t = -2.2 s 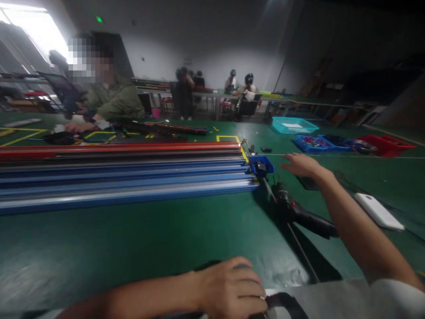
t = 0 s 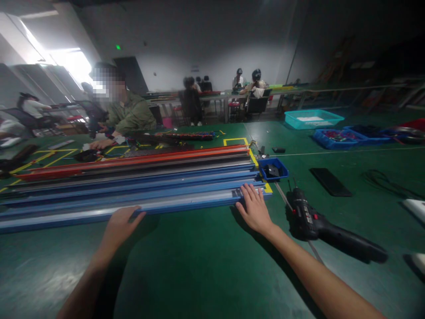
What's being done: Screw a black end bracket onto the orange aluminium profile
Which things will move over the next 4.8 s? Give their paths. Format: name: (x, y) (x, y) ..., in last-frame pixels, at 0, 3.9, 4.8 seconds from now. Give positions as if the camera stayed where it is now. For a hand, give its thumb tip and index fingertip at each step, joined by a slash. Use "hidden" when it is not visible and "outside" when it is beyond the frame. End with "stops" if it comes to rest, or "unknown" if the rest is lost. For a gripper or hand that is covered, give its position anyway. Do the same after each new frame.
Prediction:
orange aluminium profile: (139, 161) (151, 156) (150, 155)
blue aluminium profile with silver inside: (129, 210) (150, 209) (150, 209)
left hand: (144, 214)/(140, 208) (160, 158)/(155, 161) (155, 157)/(153, 159)
right hand: (238, 202)/(239, 186) (232, 154)/(234, 153) (233, 147)/(231, 148)

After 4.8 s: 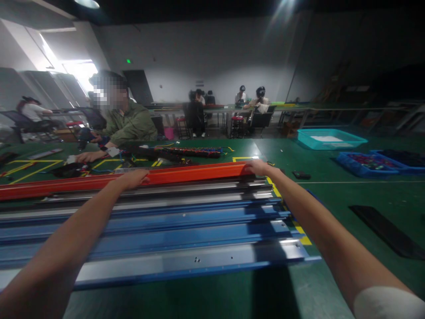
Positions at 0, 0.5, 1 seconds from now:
orange aluminium profile: (143, 178) (136, 171) (130, 174)
right hand: (246, 170)/(243, 170) (245, 169)/(246, 166) (250, 169)/(250, 165)

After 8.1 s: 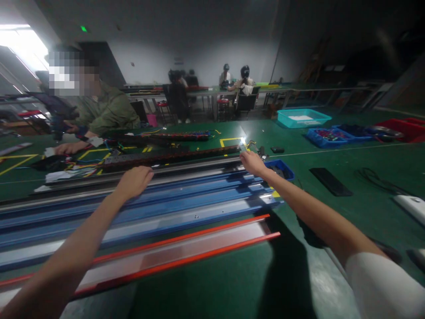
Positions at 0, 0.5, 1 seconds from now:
black aluminium profile: (133, 183) (144, 179) (148, 174)
left hand: (153, 174)/(151, 173) (164, 177)/(160, 174) (165, 174)/(161, 169)
right hand: (242, 158)/(241, 159) (237, 164)/(238, 159) (233, 157)/(234, 157)

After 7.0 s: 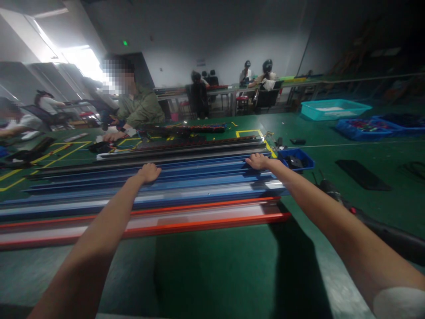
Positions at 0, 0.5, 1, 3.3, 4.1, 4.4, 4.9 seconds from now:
blue aluminium profile: (151, 171) (151, 170) (152, 168) (160, 164) stops
blue aluminium profile: (151, 186) (151, 186) (151, 186) (151, 186) (160, 181) (157, 181) (157, 176)

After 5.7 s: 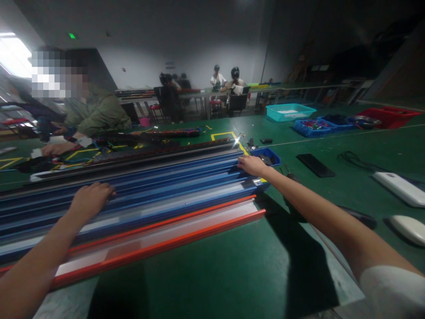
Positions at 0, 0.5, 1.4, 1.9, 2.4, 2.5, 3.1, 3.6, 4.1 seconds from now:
left hand: (112, 191)/(112, 192) (113, 190)/(112, 190) (114, 188)/(112, 191) (115, 189)/(118, 185) stops

